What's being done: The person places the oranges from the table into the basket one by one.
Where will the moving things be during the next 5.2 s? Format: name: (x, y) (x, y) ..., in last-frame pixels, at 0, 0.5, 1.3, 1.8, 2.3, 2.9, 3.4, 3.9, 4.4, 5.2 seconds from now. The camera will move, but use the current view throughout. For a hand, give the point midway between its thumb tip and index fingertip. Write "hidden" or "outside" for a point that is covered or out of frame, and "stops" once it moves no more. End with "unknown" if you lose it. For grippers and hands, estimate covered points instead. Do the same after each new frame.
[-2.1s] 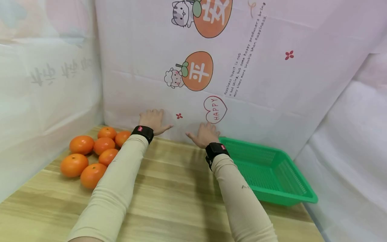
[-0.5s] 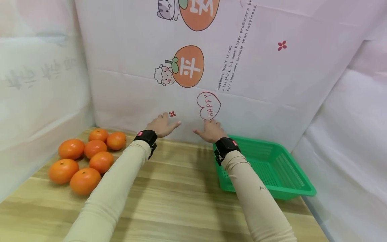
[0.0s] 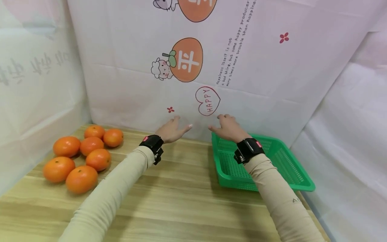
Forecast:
left hand: (189, 120) (202, 130) (221, 143) (228, 148) (226, 151) (226, 149) (225, 151) stops
right hand: (217, 122) (231, 129) (254, 142) (267, 146) (279, 152) (294, 158) stops

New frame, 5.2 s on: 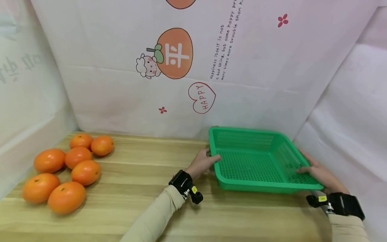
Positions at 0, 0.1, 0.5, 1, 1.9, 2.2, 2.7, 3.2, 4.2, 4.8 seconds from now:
green plastic basket: (259, 161) (259, 161) (254, 159) (242, 158) (230, 156) (226, 156) (217, 155) (208, 156) (194, 154) (193, 154)
left hand: (224, 153) (224, 154) (218, 153) (207, 151) (194, 152) (190, 151) (181, 151) (172, 152) (158, 150) (157, 151)
right hand: (302, 157) (301, 157) (295, 155) (283, 151) (271, 148) (267, 147) (258, 147) (250, 148) (237, 146) (239, 146)

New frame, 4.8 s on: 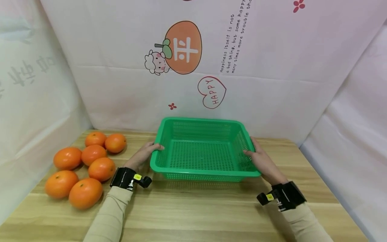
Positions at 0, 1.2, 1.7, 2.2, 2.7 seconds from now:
left hand: (168, 148) (165, 128) (127, 147) (107, 169) (101, 183)

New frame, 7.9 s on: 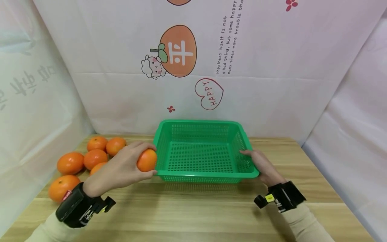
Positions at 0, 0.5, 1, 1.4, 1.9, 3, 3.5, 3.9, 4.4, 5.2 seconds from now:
orange: hidden (155, 153) (161, 150) (164, 147) (169, 144) (190, 142) (193, 142) (197, 141) (199, 141) (204, 141)

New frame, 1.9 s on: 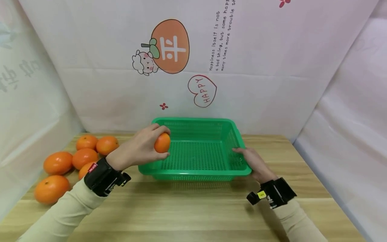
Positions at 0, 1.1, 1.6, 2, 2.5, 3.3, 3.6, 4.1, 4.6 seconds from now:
orange: (161, 143) (183, 141) (186, 140) (191, 139) (193, 139) (198, 139) (203, 139) (209, 143) (212, 143)
left hand: (173, 146) (193, 145) (196, 144) (200, 144) (202, 143) (206, 143) (210, 144) (216, 147) (219, 146)

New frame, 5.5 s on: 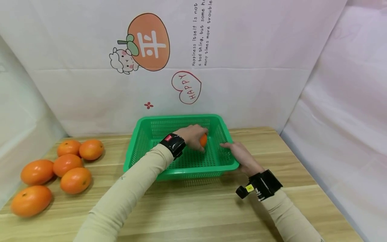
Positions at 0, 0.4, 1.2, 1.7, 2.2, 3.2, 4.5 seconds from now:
left hand: (210, 143) (212, 142) (214, 143) (215, 142) (216, 140) (215, 137) (226, 139)

